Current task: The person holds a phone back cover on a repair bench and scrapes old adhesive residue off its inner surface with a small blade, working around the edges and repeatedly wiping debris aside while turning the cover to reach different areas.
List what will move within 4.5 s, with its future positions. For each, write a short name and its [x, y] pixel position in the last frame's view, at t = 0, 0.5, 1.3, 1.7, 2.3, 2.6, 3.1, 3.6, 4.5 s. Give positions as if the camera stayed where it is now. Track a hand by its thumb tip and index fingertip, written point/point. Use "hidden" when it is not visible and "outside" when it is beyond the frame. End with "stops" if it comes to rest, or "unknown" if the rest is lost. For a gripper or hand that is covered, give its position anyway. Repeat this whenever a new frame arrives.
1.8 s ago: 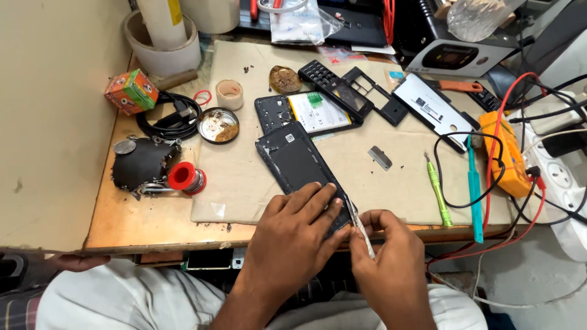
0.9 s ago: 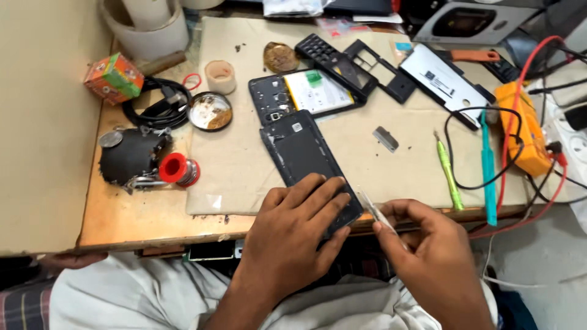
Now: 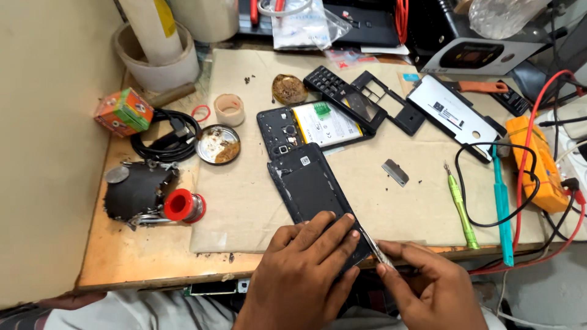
black phone back cover: [317, 207] [318, 205] [327, 207] [327, 213] [326, 218] [327, 219] [328, 220] [332, 219] [324, 199]
silver metal tweezers: [382, 257] [382, 257] [393, 254] [392, 250] [392, 256] [395, 257] [387, 255] [386, 257] [391, 256]
left hand: [353, 271]/[351, 237] [357, 269]/[353, 236] [349, 275]/[354, 240] [327, 286]/[344, 256] [321, 293]/[334, 263] [322, 295]/[336, 262] [318, 290]/[332, 265] [318, 290]/[330, 265] [306, 258]/[317, 246]
right hand: [379, 267]/[376, 243] [380, 264]/[378, 243] [380, 258]/[382, 228] [390, 260]/[382, 239] [383, 262]/[380, 245] [380, 263]/[376, 244] [381, 266]/[367, 246] [376, 266]/[372, 253] [388, 256]/[379, 246]

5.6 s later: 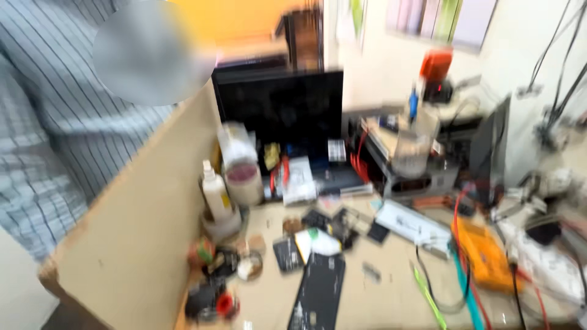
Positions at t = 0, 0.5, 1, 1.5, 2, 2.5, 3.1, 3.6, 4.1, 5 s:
small grey razor blade: [371, 271] [371, 271] [371, 271] [366, 277] [370, 279] [381, 328] outside [371, 327] [375, 259] [375, 259]

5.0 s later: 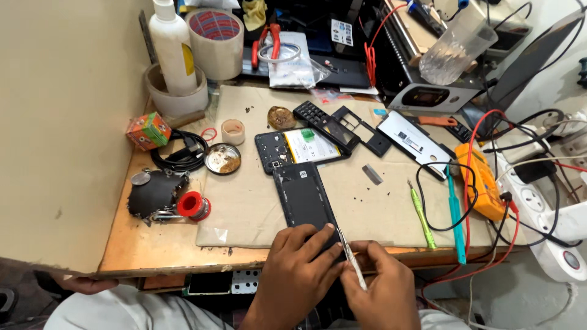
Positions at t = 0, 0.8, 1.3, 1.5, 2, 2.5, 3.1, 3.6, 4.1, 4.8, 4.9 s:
silver metal tweezers: [353, 260] [355, 256] [360, 270] [360, 274] [358, 267] [359, 270] [351, 270] [352, 269] [366, 277] [358, 270] [360, 268]
left hand: [341, 268]/[336, 245] [340, 275]/[333, 254] stops
right hand: [348, 265]/[351, 246] [354, 264]/[357, 249] [356, 274]/[358, 255] [355, 279]/[355, 252] [354, 272]/[354, 248] [356, 279]/[353, 251] [347, 273]/[347, 246] [348, 267]/[349, 249] [360, 285]/[358, 258] [353, 279]/[351, 258] [357, 277]/[355, 252]

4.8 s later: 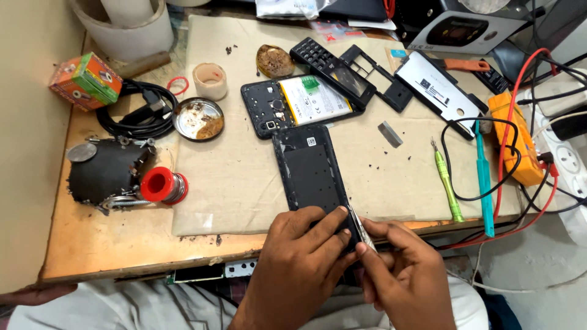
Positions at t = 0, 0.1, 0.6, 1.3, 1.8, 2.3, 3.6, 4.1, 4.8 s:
black phone back cover: [314, 193] [314, 193] [319, 190] [319, 190] [318, 189] [319, 189] [320, 189] [320, 191] [327, 194]
silver metal tweezers: [367, 241] [370, 240] [380, 240] [379, 232] [377, 230] [382, 227] [374, 256] [403, 173] [404, 175]
left hand: [352, 254]/[346, 234] [352, 259]/[346, 233] [329, 270]/[327, 245] [330, 269]/[328, 243] [328, 269]/[326, 244] [330, 269]/[326, 244] [331, 269]/[328, 245] [354, 238]/[345, 192] [351, 220]/[347, 154]
right hand: [361, 252]/[359, 228] [367, 250]/[364, 222] [380, 249]/[372, 224] [384, 243]/[370, 228] [372, 239]/[365, 216] [375, 236]/[368, 221] [362, 255]/[363, 248] [369, 177]/[366, 168] [368, 180]/[366, 170]

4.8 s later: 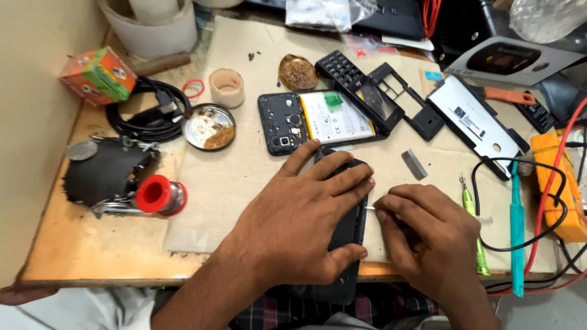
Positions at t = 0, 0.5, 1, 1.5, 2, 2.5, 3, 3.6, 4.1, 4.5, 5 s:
silver metal tweezers: [424, 214] [424, 219] [429, 219] [431, 216] [428, 223] [427, 222] [428, 239] [429, 233] [429, 235] [425, 250] [428, 254]
left hand: [357, 256]/[362, 181] [355, 257]/[357, 181] [353, 258]/[358, 184] [352, 260]/[359, 185] [353, 260]/[362, 185] [354, 259]/[358, 185] [357, 259]/[362, 181] [352, 258]/[359, 180] [354, 259]/[358, 179] [357, 260]/[363, 178] [358, 271]/[359, 180]
right hand: [382, 212]/[381, 202] [377, 213]/[378, 204] [379, 213]/[378, 204] [380, 210]/[382, 201] [381, 217]/[380, 209] [378, 222]/[378, 213] [377, 230]/[376, 221] [379, 234]/[377, 223] [377, 233]/[377, 226] [372, 236]/[374, 228] [371, 241]/[370, 233]

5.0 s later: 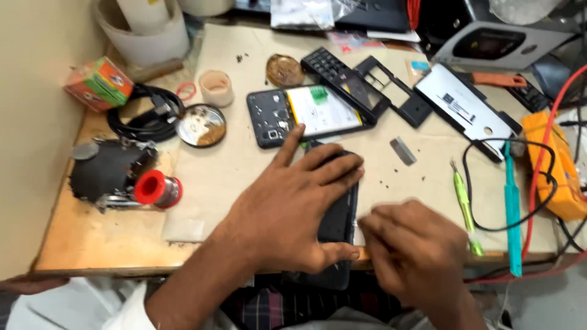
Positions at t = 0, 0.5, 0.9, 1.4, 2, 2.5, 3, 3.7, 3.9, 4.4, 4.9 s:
silver metal tweezers: [417, 233] [416, 230] [420, 245] [420, 246] [420, 235] [451, 180] [452, 173] stops
small grey razor blade: [403, 151] [403, 151] [403, 151] [403, 151] [403, 151] [403, 151] [381, 202] [373, 204] [371, 205] [371, 215] [370, 215]
right hand: [364, 226]/[362, 216] [365, 227]/[363, 217] [367, 231]/[366, 221] [368, 233]/[365, 224] [366, 228]/[362, 217] [411, 168]/[418, 155] [386, 203]/[380, 182] [378, 210]/[373, 196] [377, 212]/[371, 197] [374, 215]/[366, 203] [374, 212]/[368, 204]

